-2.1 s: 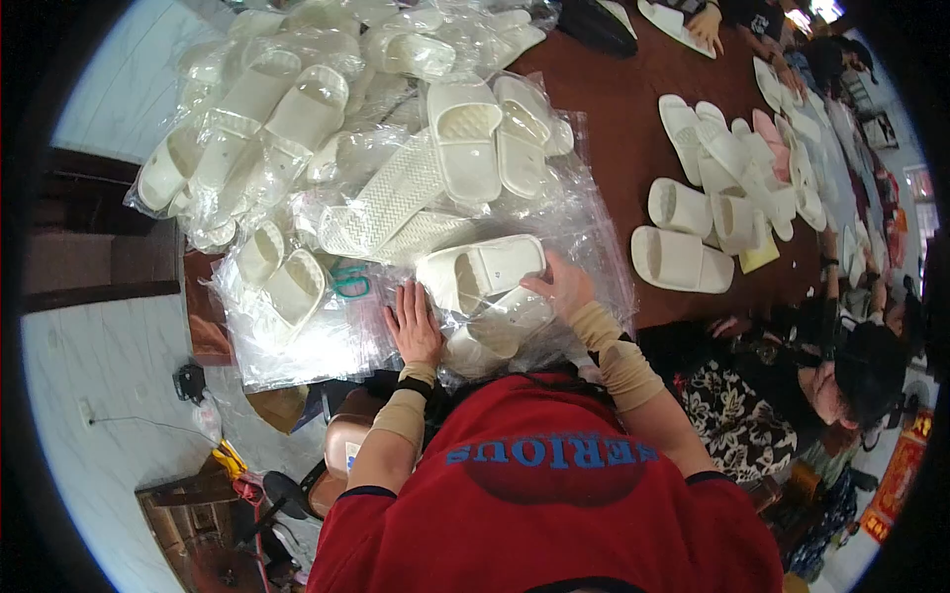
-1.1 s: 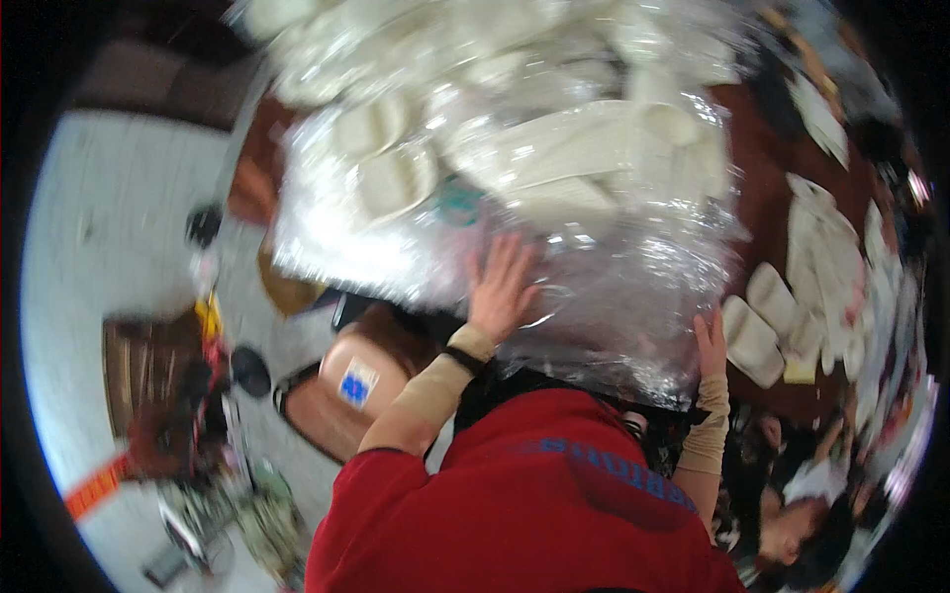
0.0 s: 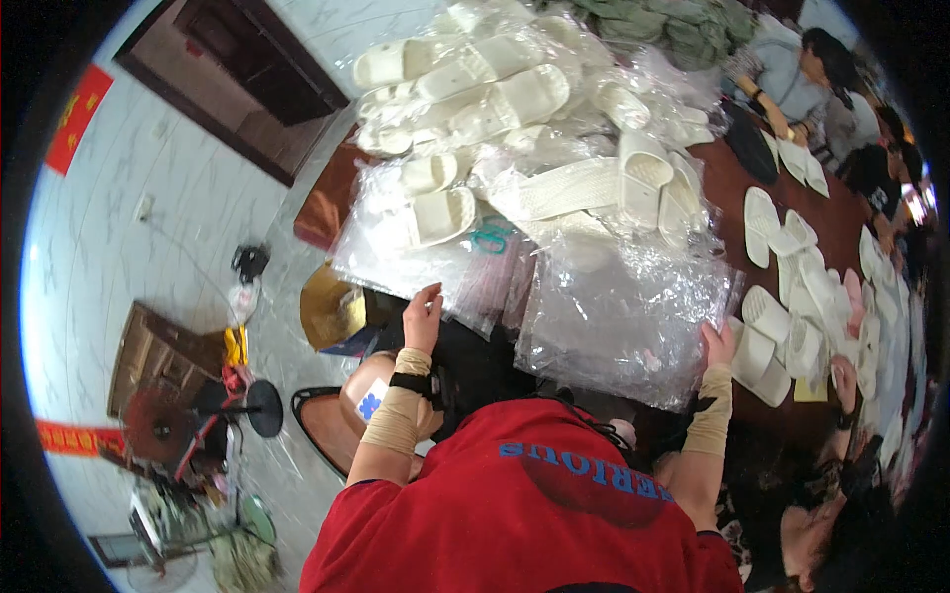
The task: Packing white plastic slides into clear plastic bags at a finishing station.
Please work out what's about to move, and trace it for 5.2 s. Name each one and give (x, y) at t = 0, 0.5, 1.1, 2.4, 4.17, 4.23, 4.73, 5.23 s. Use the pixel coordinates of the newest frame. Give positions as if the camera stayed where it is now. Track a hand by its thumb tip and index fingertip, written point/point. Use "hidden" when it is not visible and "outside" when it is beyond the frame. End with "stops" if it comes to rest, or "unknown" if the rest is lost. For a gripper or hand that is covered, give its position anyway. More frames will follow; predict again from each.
teal-handled scissors: (487, 237) (487, 237) (487, 237) (487, 237) (487, 237) (505, 231) (511, 229) (505, 236)
stack of clear plastic bags: (623, 319) (617, 352) (615, 364) (629, 335) (466, 247) (470, 296) stops
pair of white slides with clear bag: (430, 196) (430, 196) (343, 151) (350, 171) stops
left hand: (439, 296)/(439, 284) (410, 223)/(414, 184) (306, 155)/(307, 148) (508, 251)/(520, 236) (406, 218)/(409, 193) (406, 217)/(409, 192) unknown
right hand: (705, 323)/(707, 314) (688, 361)/(694, 352) (695, 366)/(699, 359) (707, 432)/(742, 420) (527, 266)/(535, 264) (521, 252)/(531, 248) (529, 244)/(538, 245) (516, 252)/(517, 237)

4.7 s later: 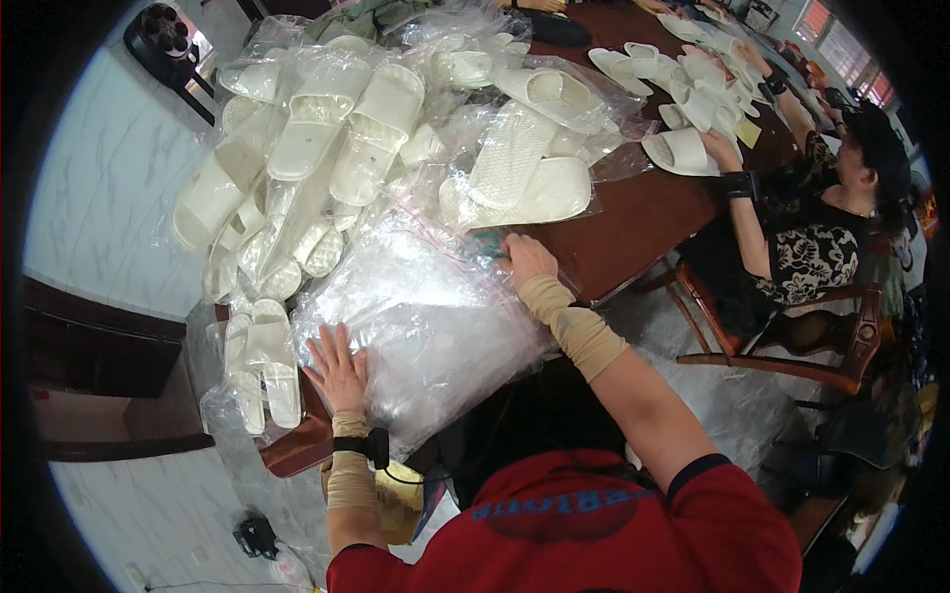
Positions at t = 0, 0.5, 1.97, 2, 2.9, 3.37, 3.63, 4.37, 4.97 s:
teal-handled scissors: (490, 246) (488, 261) (598, 226) stops
pair of white slides with clear bag: (552, 101) (552, 101) (351, 287) (382, 284) (405, 324) (426, 303) (416, 319) (561, 68) hidden
pair of white slides with clear bag: (515, 172) (515, 172) (515, 172) (515, 172) (515, 172) (515, 172) (515, 172) (515, 172) (567, 100)
right hand: (505, 249)/(513, 242) (497, 272)/(485, 258) (493, 234)/(455, 202) (497, 261)/(461, 230) (433, 271)/(434, 245) (457, 277)/(461, 244) (451, 274)/(454, 247) (612, 123)/(619, 105) (610, 84)/(624, 63)

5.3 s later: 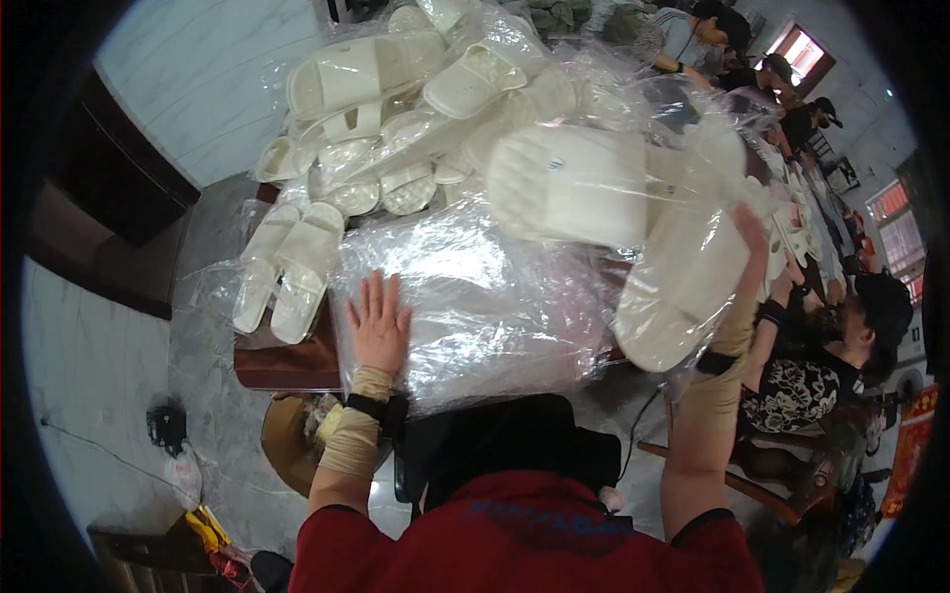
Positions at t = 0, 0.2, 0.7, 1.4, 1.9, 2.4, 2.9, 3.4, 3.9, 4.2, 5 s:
pair of white slides with clear bag: (638, 230) (499, 232) (450, 276) (452, 273) (452, 279) (453, 275) (465, 302) (445, 314) (484, 333) (544, 357) (732, 201)
right hand: (730, 215)/(718, 202) (596, 278)/(600, 260) (588, 285)/(582, 287) (553, 267)/(561, 266) (560, 276)/(548, 272) (513, 305)/(519, 276) (533, 299)/(522, 281) (509, 329)/(500, 300) (535, 377)/(534, 334) (595, 387)/(581, 337) (760, 228)/(768, 224)

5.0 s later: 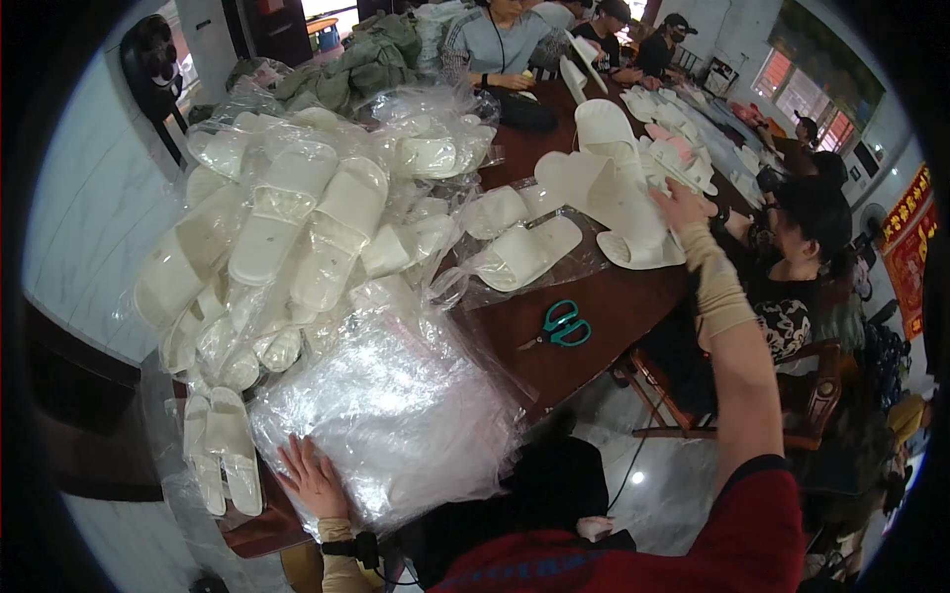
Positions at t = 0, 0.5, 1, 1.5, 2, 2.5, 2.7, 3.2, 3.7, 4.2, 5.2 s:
pair of white slides with clear bag: (609, 178) (572, 180) stops
pair of white slides with clear bag: (515, 237) (509, 239) (306, 549) (306, 513) (348, 495) (347, 489) (346, 490) (354, 468) (376, 477) (379, 450) (381, 453)
right hand: (649, 195)/(656, 184) (516, 229)/(527, 223) (442, 383)/(430, 344) (348, 444)/(351, 433) (414, 409)/(409, 389) (395, 335)/(391, 326) (389, 379)/(390, 368) (408, 374)/(415, 368) (373, 381)/(357, 371) (434, 336)/(421, 326) (437, 360)/(437, 365)

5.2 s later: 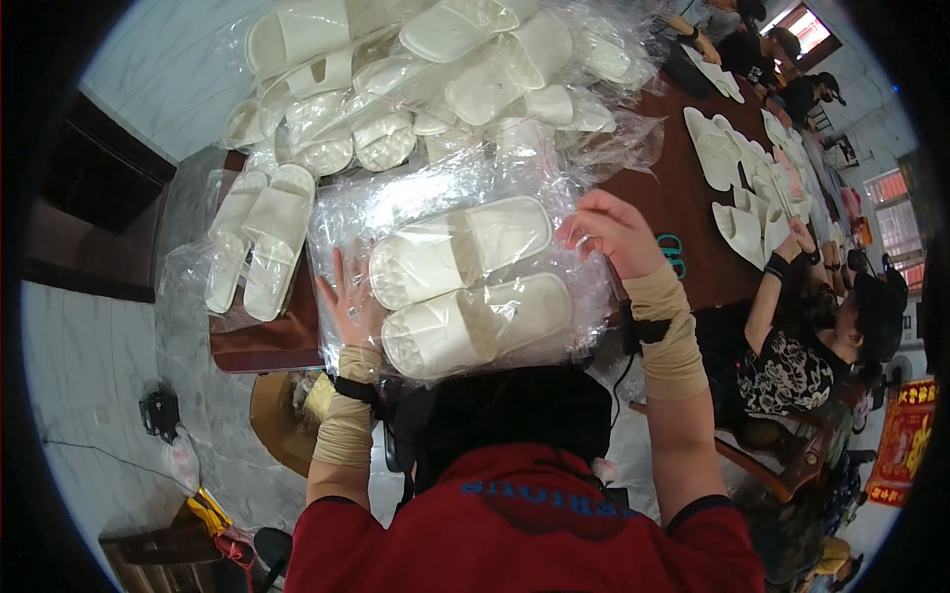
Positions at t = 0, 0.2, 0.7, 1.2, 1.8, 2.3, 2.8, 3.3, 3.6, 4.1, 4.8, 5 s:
pair of white slides with clear bag: (260, 240) (260, 240) (260, 240) (260, 240) (260, 240) (260, 240) (260, 240) (256, 240) (190, 244) (461, 270) (457, 262) (442, 262)
pair of white slides with clear bag: (469, 288) (474, 286) (475, 291) (441, 290) (460, 281) (707, 170) (691, 170) stops
left hand: (395, 281)/(375, 241) (396, 281)/(378, 241) (392, 283)/(378, 243) (353, 290)/(348, 261) (375, 287)/(363, 261) (372, 287)/(362, 265) (366, 290)/(353, 265) (258, 273)/(242, 263) (140, 233)/(150, 241) (341, 135)/(392, 140) (352, 227)/(351, 227) (331, 249)/(323, 234)
right hand: (587, 215)/(580, 222) (566, 246)/(561, 254) (543, 266)/(554, 245) (525, 254)/(531, 243) (527, 256)/(531, 230) (761, 205)/(760, 189) (539, 292)/(522, 257) (535, 291)/(518, 255) (534, 288)/(516, 254) (527, 288)/(515, 251) (535, 287)/(523, 252) (522, 282)/(509, 263)

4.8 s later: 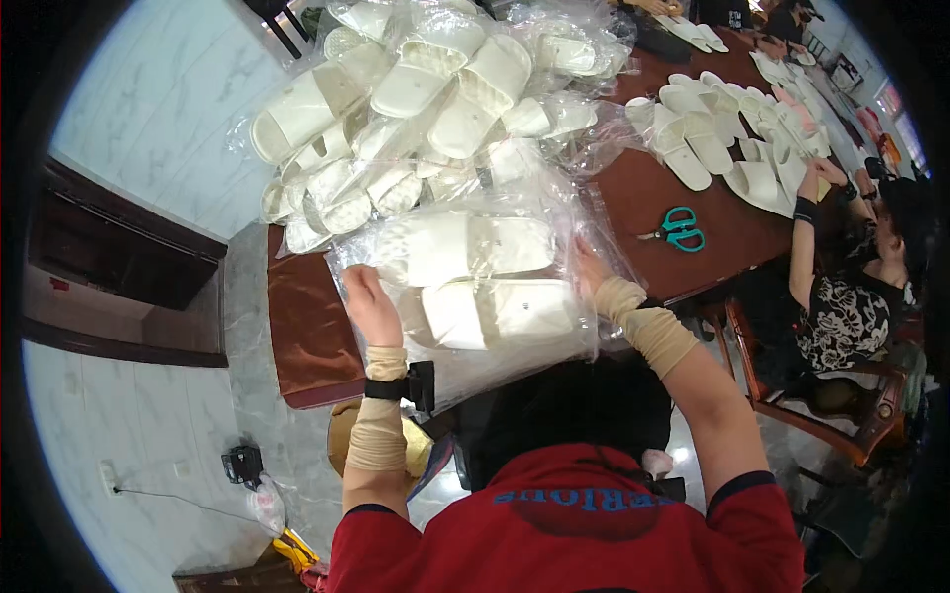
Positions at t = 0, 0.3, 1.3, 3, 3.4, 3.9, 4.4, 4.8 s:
pair of white slides with clear bag: (478, 279) (469, 282) (465, 289) (645, 85) stops
left hand: (375, 268)/(376, 269) (369, 291)/(361, 280) (380, 295)/(378, 293) (375, 305)/(379, 299) (362, 334)/(348, 323) (340, 319)/(350, 318) (348, 384)/(352, 362) (419, 381)/(421, 365)
right hand: (557, 286)/(539, 256) (544, 284)/(529, 269) (529, 291)/(536, 270) (535, 287)/(525, 242) (503, 305)/(492, 253) (519, 302)/(513, 246) (525, 296)/(514, 245) (529, 293)/(517, 245)

